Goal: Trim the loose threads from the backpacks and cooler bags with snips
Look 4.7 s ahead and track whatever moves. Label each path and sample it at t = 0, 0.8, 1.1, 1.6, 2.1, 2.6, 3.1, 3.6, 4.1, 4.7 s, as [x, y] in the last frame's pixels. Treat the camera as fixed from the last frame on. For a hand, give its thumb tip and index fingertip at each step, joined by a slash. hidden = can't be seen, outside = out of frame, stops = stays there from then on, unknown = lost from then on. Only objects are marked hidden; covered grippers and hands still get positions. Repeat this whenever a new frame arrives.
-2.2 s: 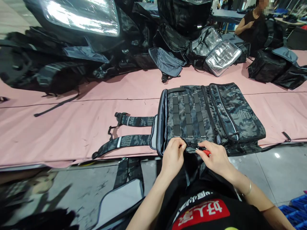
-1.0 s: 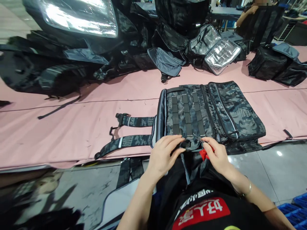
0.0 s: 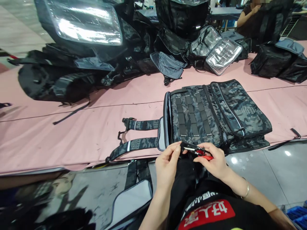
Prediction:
red-handled thread snips: [201, 152] [200, 151] [209, 146] [211, 152] [207, 151] [207, 148] [203, 142] [205, 135] [208, 135] [208, 134]
left hand: [179, 148]/[182, 150] [178, 149]/[182, 150] [173, 148]/[175, 147] [186, 150]/[183, 151] [194, 148]/[192, 152] [195, 148]/[194, 151] [194, 148]/[193, 150] [191, 142]/[191, 145] [190, 144]/[191, 146] [185, 144]/[187, 146]
right hand: [196, 158]/[198, 149] [195, 153]/[194, 148] [203, 148]/[204, 145] [208, 153]/[209, 150] [204, 152]/[205, 148] [205, 149]/[204, 144] [204, 141]/[201, 138] [205, 137]/[203, 132] stops

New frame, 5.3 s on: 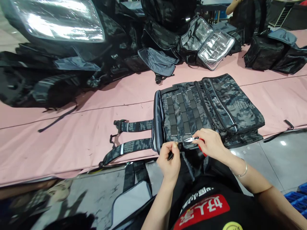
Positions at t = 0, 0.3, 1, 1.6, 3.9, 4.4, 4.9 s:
red-handled thread snips: [196, 141] [206, 136] [199, 155] [192, 154] [211, 131] [178, 93] [187, 102]
camouflage backpack with webbing straps: [207, 112] [206, 112] [207, 114] [205, 114] [227, 135] stops
left hand: [174, 146]/[176, 147] [175, 140]/[167, 134] [181, 158]/[182, 155] [175, 161]/[177, 164] unknown
right hand: [194, 140]/[194, 140] [206, 139]/[204, 134] [200, 156]/[198, 153] [194, 156]/[192, 154] [206, 133]/[204, 127] [177, 97]/[181, 99] [185, 102]/[185, 102]

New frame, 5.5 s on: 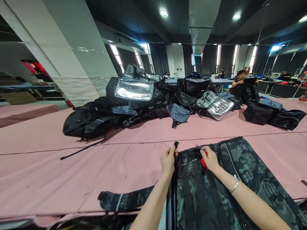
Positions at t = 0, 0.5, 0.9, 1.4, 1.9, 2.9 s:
red-handled thread snips: [202, 153] [200, 161] [200, 163] [203, 162] [202, 165] [203, 159]
left hand: [179, 148]/[182, 153] [182, 161]/[183, 159] [186, 165]/[187, 165] [187, 168]/[190, 166] [191, 168]/[193, 165] [190, 163]/[189, 160]
right hand: [202, 151]/[201, 151] [198, 162]/[197, 158] [198, 163]/[195, 161] [199, 161]/[199, 160] [196, 164]/[198, 168] [200, 160]/[199, 156]

